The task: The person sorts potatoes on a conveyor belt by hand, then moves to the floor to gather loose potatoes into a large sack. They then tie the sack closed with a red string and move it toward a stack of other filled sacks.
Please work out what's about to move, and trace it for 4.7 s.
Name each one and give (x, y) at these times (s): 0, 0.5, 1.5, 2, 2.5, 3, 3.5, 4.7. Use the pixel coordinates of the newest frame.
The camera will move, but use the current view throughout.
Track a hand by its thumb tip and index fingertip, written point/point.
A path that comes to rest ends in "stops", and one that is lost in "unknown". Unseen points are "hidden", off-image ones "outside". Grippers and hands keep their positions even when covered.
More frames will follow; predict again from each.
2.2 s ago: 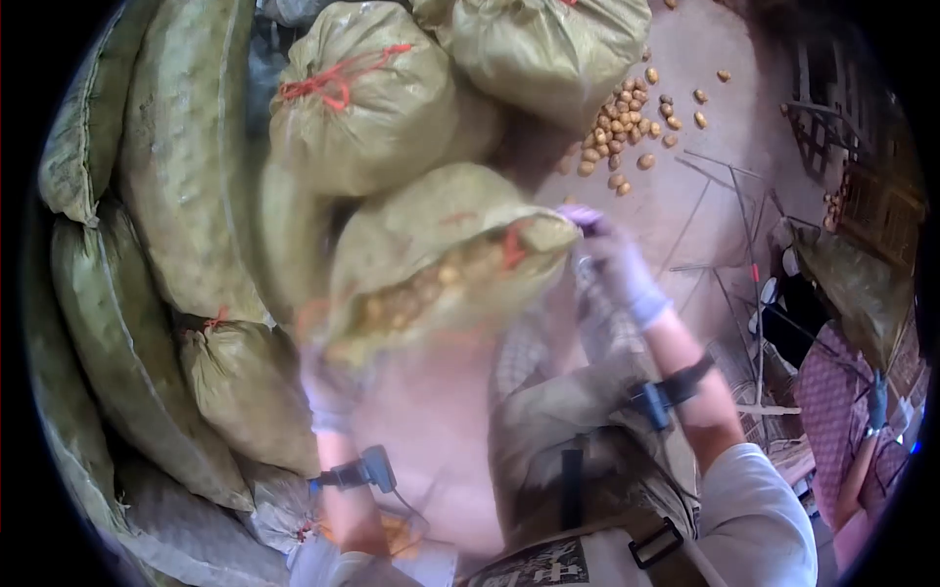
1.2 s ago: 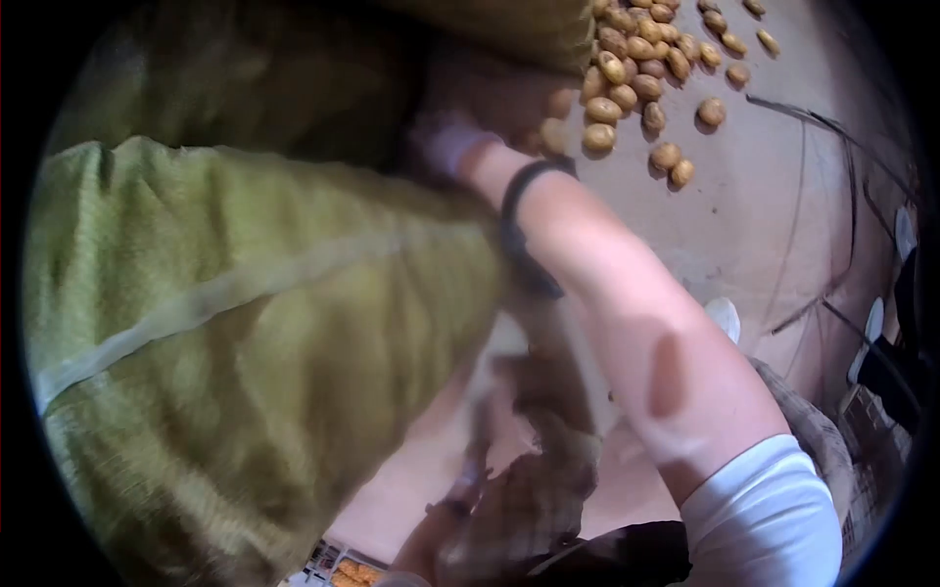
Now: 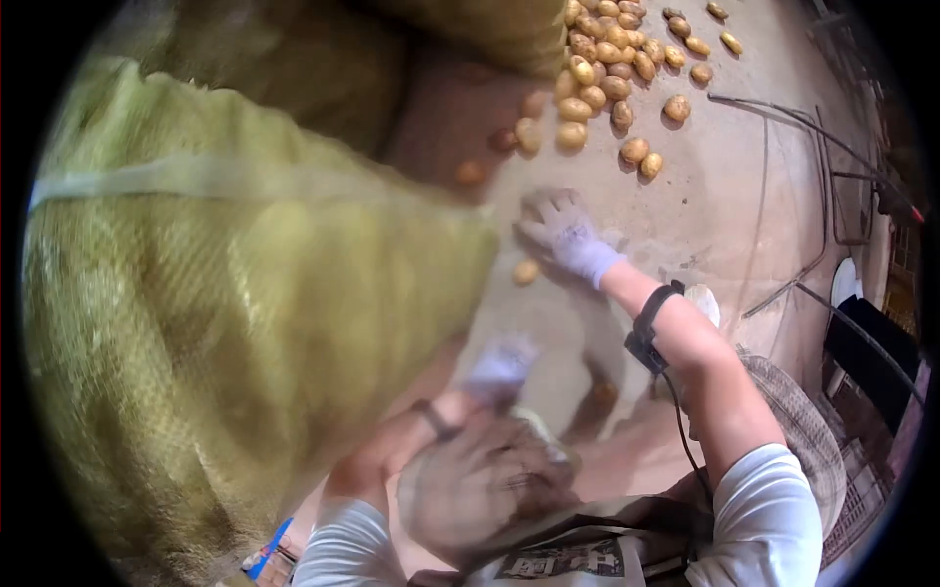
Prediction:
open green sack of potatoes: (235, 308) (235, 308) (235, 308) (168, 252) (144, 279) (133, 339) stops
potato: (524, 271) (433, 326) hidden hidden hidden hidden hidden hidden
small handful of potatoes: (536, 227) (589, 250) hidden hidden hidden hidden hidden hidden
left hand: (531, 371)/(534, 350) (550, 298)/(553, 279) unknown
right hand: (537, 240)/(523, 218) (583, 250)/(587, 231) unknown

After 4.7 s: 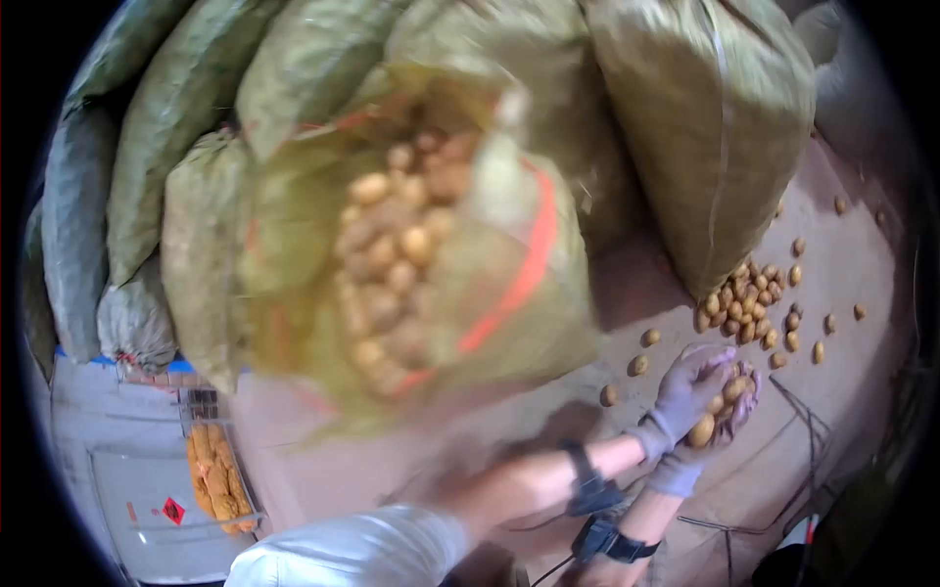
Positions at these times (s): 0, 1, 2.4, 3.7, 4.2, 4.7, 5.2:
metal sack-holder frame: (786, 470) (786, 470) outside outside hidden hidden hidden
left hand: (723, 368)/(727, 352) (683, 439)/(691, 371) unknown
right hand: (732, 393)/(747, 371) (693, 463)/(694, 452) unknown

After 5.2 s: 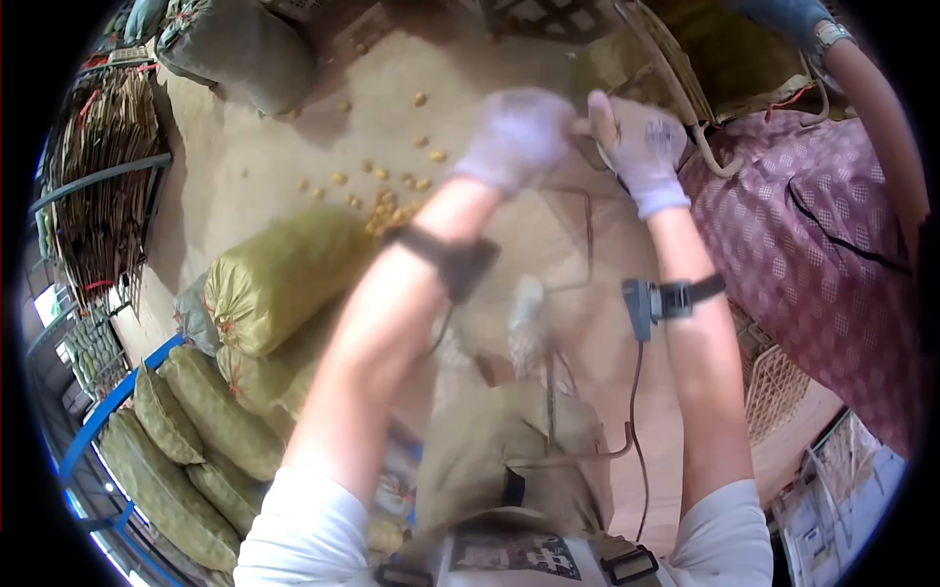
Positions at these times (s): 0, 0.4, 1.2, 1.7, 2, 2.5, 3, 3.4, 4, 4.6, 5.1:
metal sack-holder frame: (573, 308) (551, 375) (586, 349) (558, 342) (540, 386) (483, 411) (550, 398) (545, 342) (498, 398) (471, 415) (447, 354)
left hand: (562, 132)/(558, 130) (536, 263)/(531, 240) (635, 270)/(619, 246) (606, 236)/(578, 219) (539, 334)/(531, 299) (437, 394)/(438, 355) (569, 348)/(573, 306) (604, 255)/(601, 220) (373, 410)/(349, 365) (450, 417)/(439, 394) (479, 494)/(481, 487)
right hand: (594, 96)/(607, 121) (553, 241)/(577, 252) (526, 461)/(535, 451) (523, 432)/(522, 425) (555, 450)/(561, 434) (495, 490)/(499, 489) (461, 471)/(464, 470) (389, 423)/(388, 426) (507, 499)/(507, 482) (447, 320)/(476, 318) (492, 185)/(523, 186)

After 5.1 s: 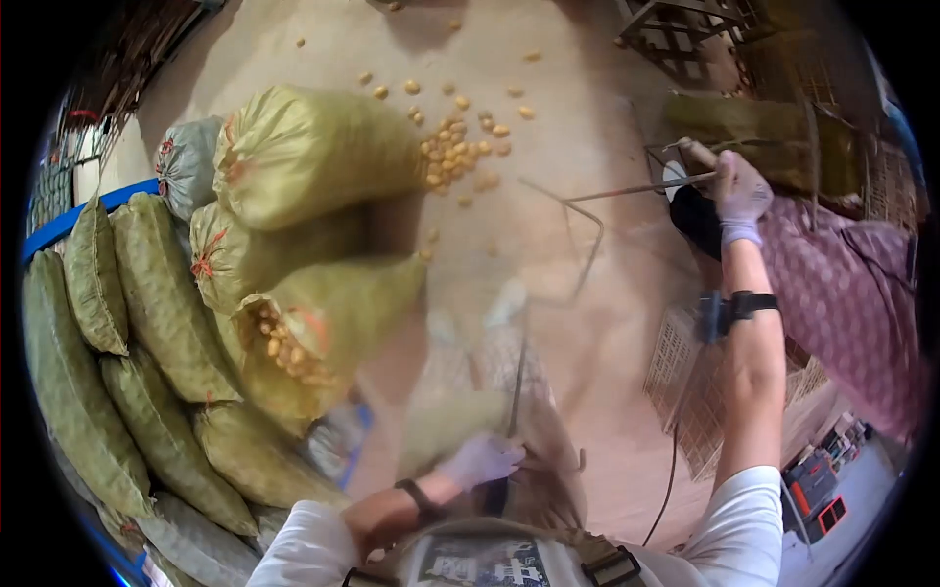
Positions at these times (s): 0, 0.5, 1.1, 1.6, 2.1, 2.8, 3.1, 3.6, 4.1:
metal sack-holder frame: (580, 286) (579, 293) (584, 303) (587, 263) stops
left hand: (518, 468)/(518, 460) (555, 453)/(553, 452) (532, 477)/(540, 467) (357, 435)/(355, 413) (200, 412)/(190, 388) (169, 194)/(178, 191) (197, 68)/(201, 80) outside outside
right hand: (718, 152)/(720, 167) (694, 213)/(697, 214) (663, 231)/(674, 214) (742, 296)/(753, 262) (684, 352)/(694, 333) unknown

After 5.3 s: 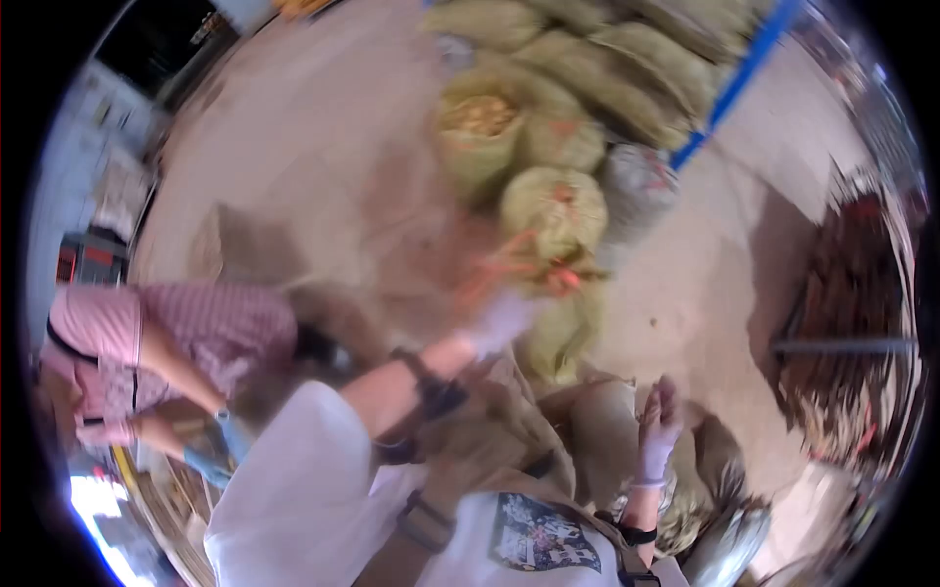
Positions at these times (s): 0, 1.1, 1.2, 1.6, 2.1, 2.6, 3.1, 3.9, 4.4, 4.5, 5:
empty green sack with red string: (558, 323) (471, 243) (492, 247) (426, 250) (376, 253) (367, 238) (360, 244) (357, 246) (362, 256) (359, 250) (357, 269)
left hand: (556, 308)/(559, 288) (436, 226)/(439, 230) (393, 247)/(391, 244) (340, 189)/(346, 179) (281, 203)/(289, 201) (291, 190)/(293, 191) (304, 203)/(306, 203) (292, 217)/(288, 211) (300, 265)/(301, 266) (297, 258)/(298, 261) (283, 278)/(286, 279)
right hand: (649, 395)/(664, 377) (472, 178)/(467, 167) (510, 148)/(505, 135) (367, 165)/(348, 139) (315, 167)/(314, 161) (339, 158)/(340, 156) (340, 156)/(338, 154) (346, 181)/(348, 177) (336, 197)/(351, 195) (333, 198)/(351, 187) (340, 243)/(354, 239)

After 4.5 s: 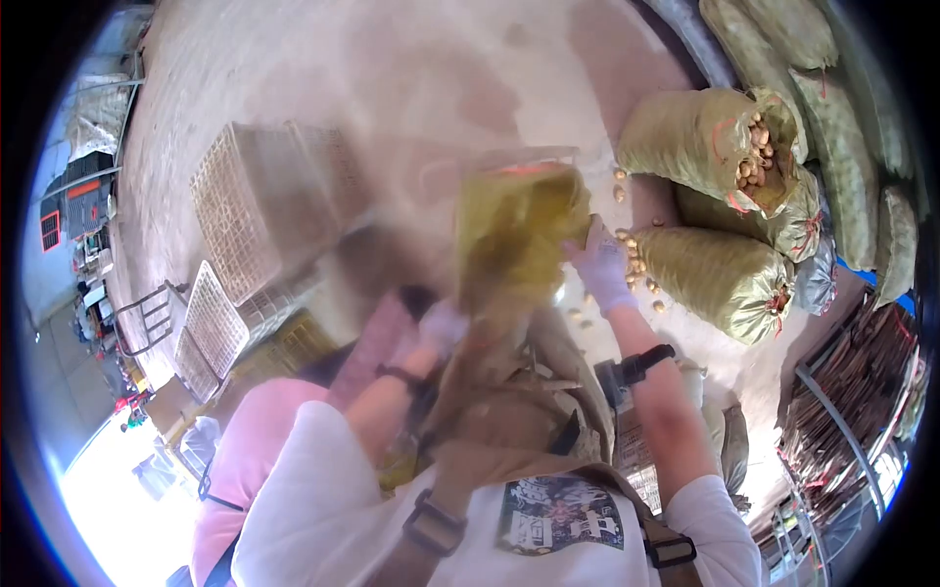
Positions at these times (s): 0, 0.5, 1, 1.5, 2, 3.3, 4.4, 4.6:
metal sack-holder frame: (520, 235) (525, 276) (527, 285) (526, 285) (525, 270) (434, 190) stops
empty green sack with red string: (517, 238) (519, 272) (521, 281) (529, 294) (526, 273) (460, 199) stops
left hand: (470, 313)/(463, 305) (447, 342)/(442, 331) (475, 365)/(462, 350) (485, 378)/(465, 353) (485, 350)/(484, 337) (672, 424)/(677, 405) (593, 345)/(582, 339) (594, 349)/(589, 343)
right hand: (563, 241)/(591, 222) (588, 351)/(599, 330) (585, 368)/(595, 354) (584, 364)/(590, 354) (584, 346)/(579, 345) (673, 446)/(671, 445) (653, 400)/(655, 395) (619, 408)/(622, 406)

